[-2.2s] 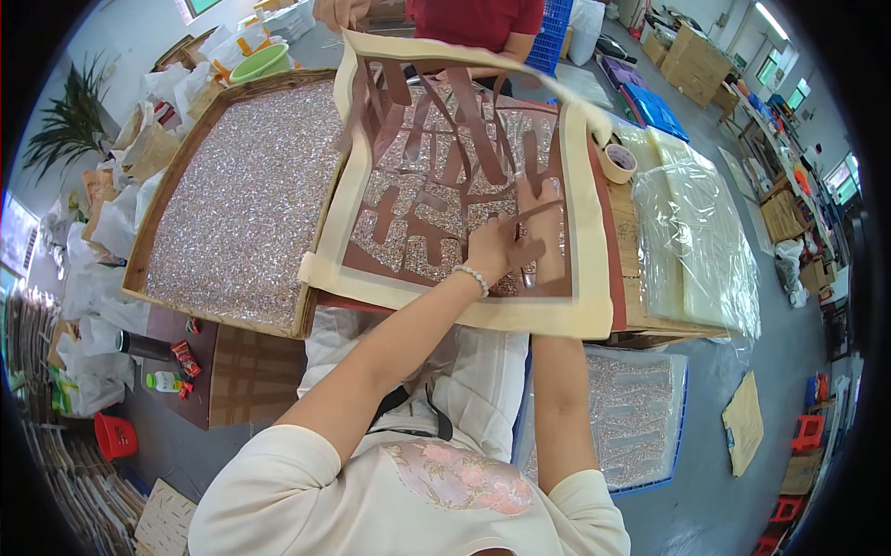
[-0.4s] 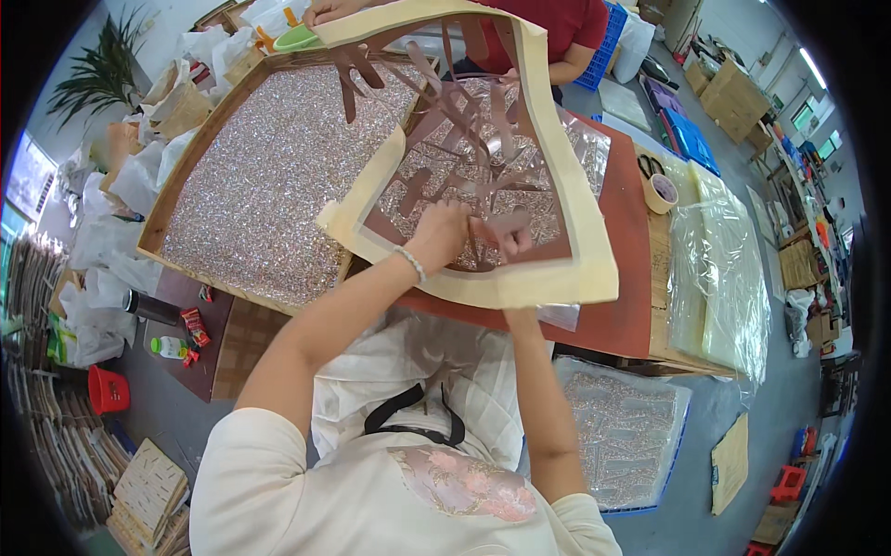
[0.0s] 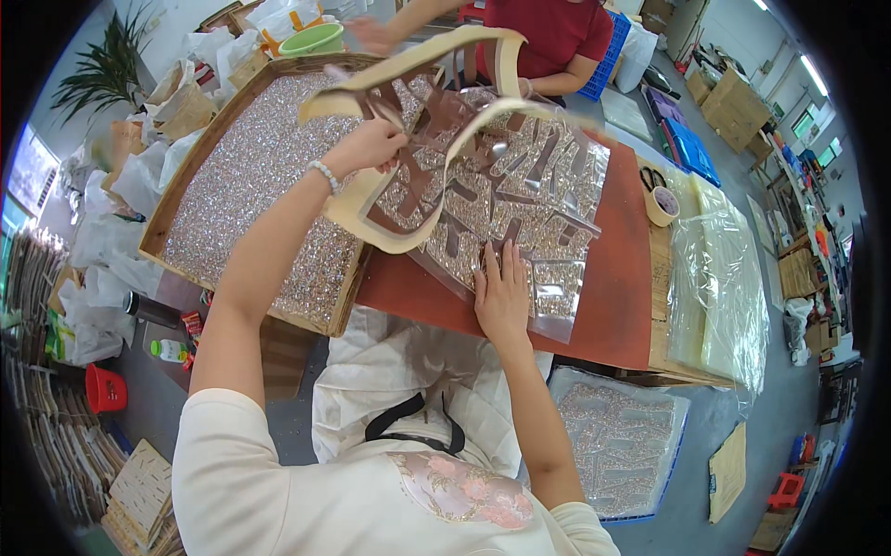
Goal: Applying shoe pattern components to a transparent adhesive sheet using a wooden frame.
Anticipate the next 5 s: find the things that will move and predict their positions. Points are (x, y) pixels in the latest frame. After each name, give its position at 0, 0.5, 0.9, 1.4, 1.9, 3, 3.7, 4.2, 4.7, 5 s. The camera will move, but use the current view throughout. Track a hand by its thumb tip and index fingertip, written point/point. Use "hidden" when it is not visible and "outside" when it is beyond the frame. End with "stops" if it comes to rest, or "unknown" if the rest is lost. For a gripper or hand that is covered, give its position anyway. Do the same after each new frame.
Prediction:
brown cut-out stencil with cream taped border: (425, 136) (459, 178) (457, 195) (421, 166) (392, 97) (233, 78) (238, 157) stops
transparent adhesive sheet with rhinestone shoe patterns: (494, 202) (488, 192) (486, 189) (493, 191) (505, 200) (501, 209) (501, 209) (504, 217) (519, 213) (523, 216)
left hand: (406, 139)/(398, 152) (438, 168)/(432, 182) (433, 186)/(434, 188) (473, 163)/(477, 157) (369, 77)/(365, 84) (125, 115)/(125, 105) (176, 239)/(168, 243) (307, 252)/(299, 237) (319, 252)/(314, 244) (351, 230)/(348, 227)
right hand: (482, 272)/(495, 245) (489, 179)/(494, 184) (477, 165)/(484, 170) (496, 161)/(497, 167) (496, 164)/(499, 171) (738, 269)/(744, 241) (629, 340)/(618, 337) (583, 334)/(585, 352) (632, 311)/(631, 310) (657, 341)/(651, 330)

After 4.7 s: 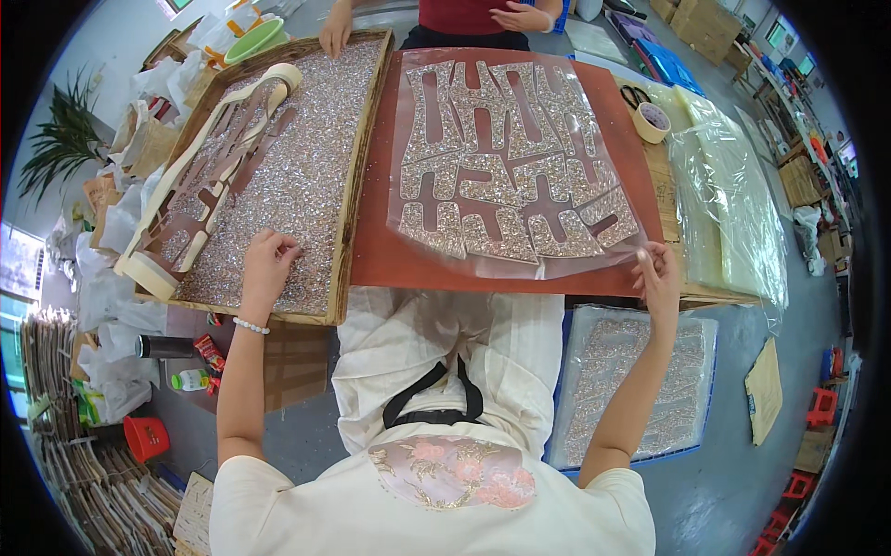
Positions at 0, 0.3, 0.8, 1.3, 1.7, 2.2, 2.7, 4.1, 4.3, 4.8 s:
left hand: (297, 251)/(291, 245) (319, 224)/(316, 221) (496, 246)/(494, 240) (507, 246)/(511, 237) (510, 246)/(519, 236) (520, 248)/(523, 241) (513, 246)/(512, 235) (514, 254)/(510, 247) (523, 252)/(519, 245) (456, 216)/(454, 211)
right hand: (641, 251)/(640, 249) (673, 281)/(665, 269) (625, 276)/(627, 262) (617, 271)/(618, 258) (606, 271)/(611, 259) (598, 275)/(605, 263) (568, 277)/(571, 264) (562, 250)/(563, 249) (564, 250)/(567, 247) (524, 243)/(540, 239)

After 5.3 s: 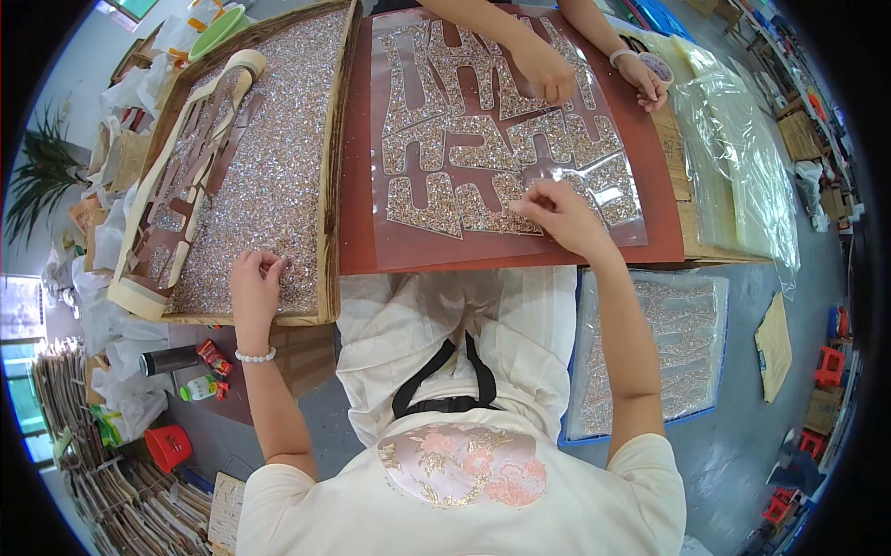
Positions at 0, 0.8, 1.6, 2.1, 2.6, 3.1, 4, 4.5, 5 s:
left hand: (280, 260)/(272, 263) (549, 231)/(545, 225) (519, 217)/(515, 208) (282, 263)/(273, 266) (499, 238)/(492, 232) (557, 227)/(551, 219) (330, 215)/(320, 212) (291, 253)/(284, 252) (433, 250)/(431, 243)
right hand: (518, 212)/(532, 211) (611, 230)/(616, 229) (564, 227)/(578, 224) (545, 222)/(556, 220) (579, 231)/(582, 231) (596, 226)/(597, 223) (547, 221)/(565, 218) (547, 223)/(549, 219) (493, 244)/(497, 236)

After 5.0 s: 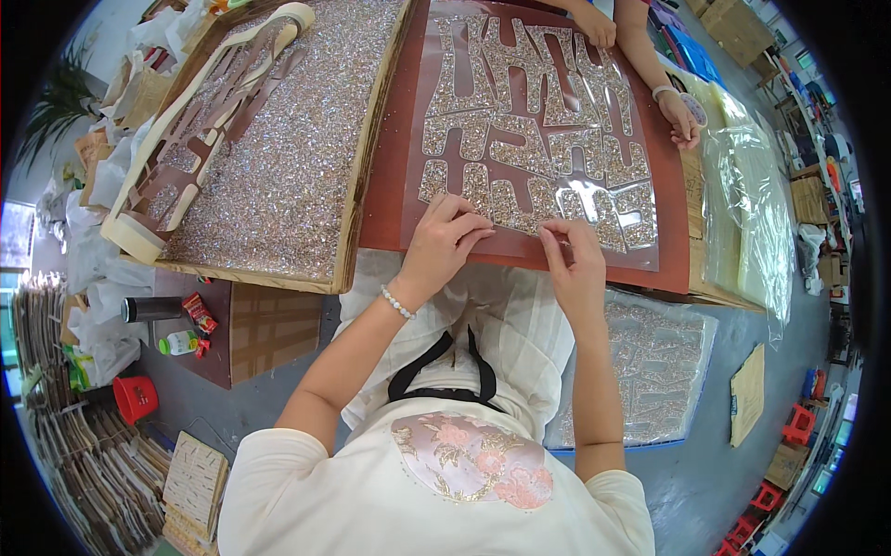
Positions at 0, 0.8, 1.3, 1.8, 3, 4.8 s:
left hand: (486, 230)/(486, 223) (462, 218)/(471, 206) (420, 192)/(425, 180) (303, 222)/(296, 221) (641, 235)/(640, 230) (631, 232)/(633, 225)
right hand: (547, 235)/(550, 228) (488, 219)/(494, 217) (459, 210)/(479, 207) (470, 215)/(493, 210) (680, 268)/(680, 268) (694, 245)/(696, 234)

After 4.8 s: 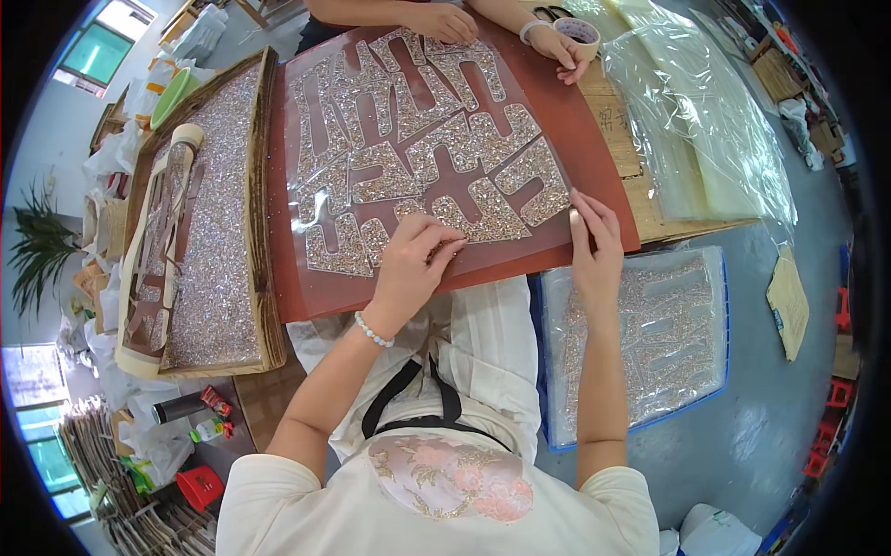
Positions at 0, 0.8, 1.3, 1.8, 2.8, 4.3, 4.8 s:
left hand: (457, 244)/(456, 235) (427, 253)/(428, 237) (210, 311)/(203, 306) (200, 312)/(198, 311) (430, 252)/(436, 234) (202, 326)/(198, 323) (189, 328)/(187, 331)
right hand: (574, 214)/(577, 195) (460, 250)/(458, 233) (454, 274)/(429, 242) (434, 260)/(407, 242) (468, 264)/(455, 236) (387, 274)/(394, 255) (366, 275)/(372, 252)

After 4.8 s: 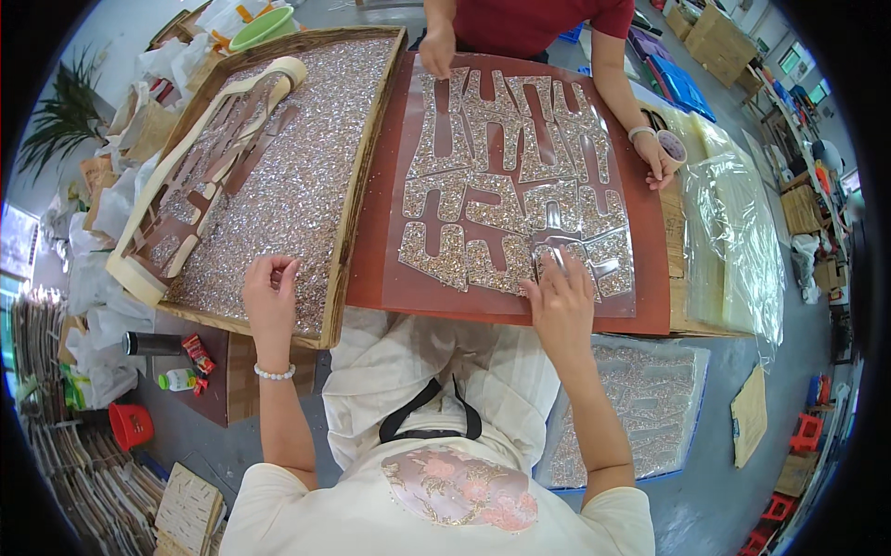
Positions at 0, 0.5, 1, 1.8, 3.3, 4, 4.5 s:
left hand: (295, 265)/(290, 267) (453, 240)/(450, 235) (522, 228)/(526, 218) (367, 235)/(360, 229) (600, 202)/(598, 196) (603, 221)/(598, 215) (596, 245)/(592, 224)
right hand: (535, 285)/(546, 269) (561, 295)/(566, 289) (585, 273)/(589, 267) (517, 245)/(511, 228) (641, 273)/(644, 272) (636, 262)/(638, 256) (622, 275)/(622, 267)

